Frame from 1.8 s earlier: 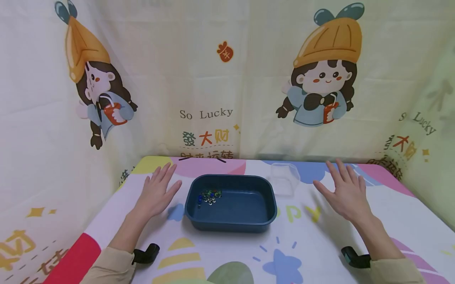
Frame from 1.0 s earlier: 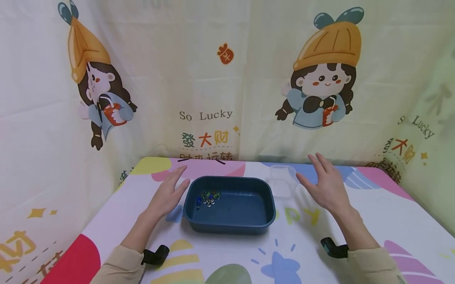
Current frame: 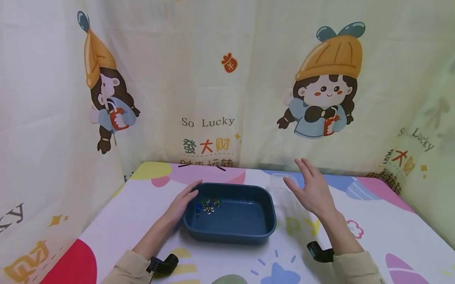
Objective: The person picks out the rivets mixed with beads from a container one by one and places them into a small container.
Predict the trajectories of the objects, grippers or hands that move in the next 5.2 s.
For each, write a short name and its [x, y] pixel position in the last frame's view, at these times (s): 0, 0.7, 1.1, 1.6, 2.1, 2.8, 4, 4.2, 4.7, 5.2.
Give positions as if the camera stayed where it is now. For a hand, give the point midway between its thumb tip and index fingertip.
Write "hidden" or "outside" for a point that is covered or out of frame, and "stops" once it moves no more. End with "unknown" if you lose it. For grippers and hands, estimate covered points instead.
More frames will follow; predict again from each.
right hand: [292, 171] [284, 169] [276, 169] [269, 170] [266, 169] [259, 170] [247, 172] [245, 172] [236, 175] [230, 182]

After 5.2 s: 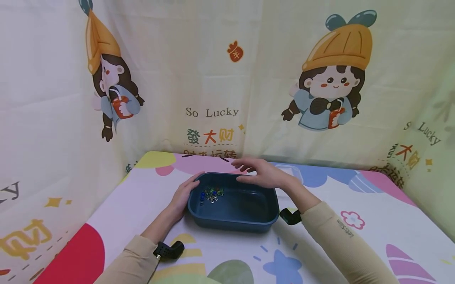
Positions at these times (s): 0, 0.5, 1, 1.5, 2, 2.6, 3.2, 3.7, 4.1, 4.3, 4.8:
right hand: [234, 173] [228, 169] [219, 173] [213, 181] [211, 188] [215, 189] [220, 195] [220, 200] [220, 204] [221, 207] [223, 210]

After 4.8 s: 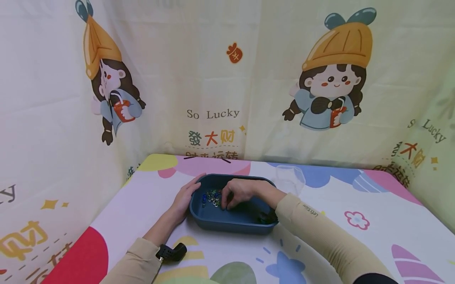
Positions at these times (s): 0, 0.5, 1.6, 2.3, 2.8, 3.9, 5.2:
small metal rivet: [225, 209] [225, 207] [221, 191] [238, 170] [252, 166] [277, 165] [286, 167]
right hand: [225, 210] [225, 209] [221, 192] [239, 173] [253, 168] [278, 167] [288, 167]

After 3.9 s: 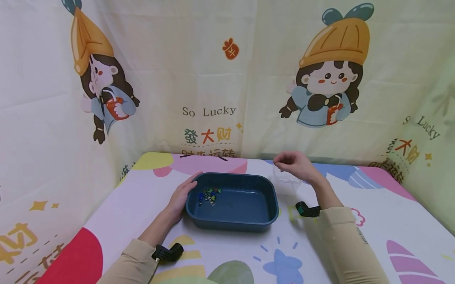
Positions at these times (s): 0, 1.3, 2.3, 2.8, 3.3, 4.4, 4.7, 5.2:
small metal rivet: [274, 163] [284, 165] hidden hidden hidden hidden hidden hidden
right hand: [276, 165] [285, 165] [284, 162] [282, 161] [276, 160] [255, 156] [254, 155] [249, 154]

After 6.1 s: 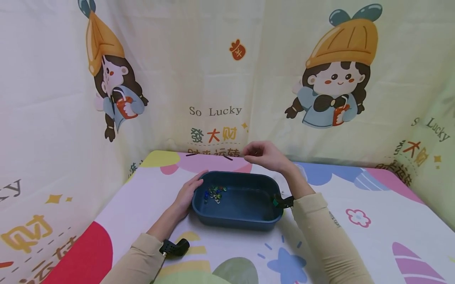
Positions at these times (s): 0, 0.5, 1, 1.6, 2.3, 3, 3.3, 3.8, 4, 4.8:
right hand: [243, 158] [238, 162] [235, 166] [229, 173] [225, 181] [221, 192] [218, 194] [217, 197] [217, 200] [217, 205]

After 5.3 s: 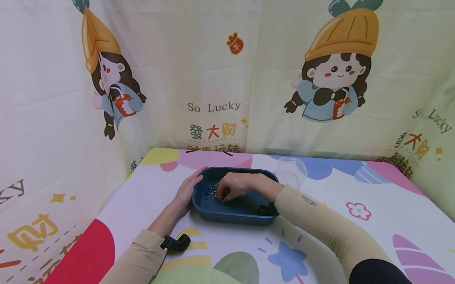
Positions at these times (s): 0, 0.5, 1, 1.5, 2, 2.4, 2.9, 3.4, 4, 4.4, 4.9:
small metal rivet: [222, 200] [223, 200] [222, 196] [228, 175] [238, 165] [253, 160] [268, 158] [279, 156] [282, 157] [285, 159] [288, 160]
right hand: [220, 203] [222, 203] [223, 199] [228, 177] [239, 167] [254, 163] [269, 158] [280, 156] [284, 157] [287, 159] [290, 160]

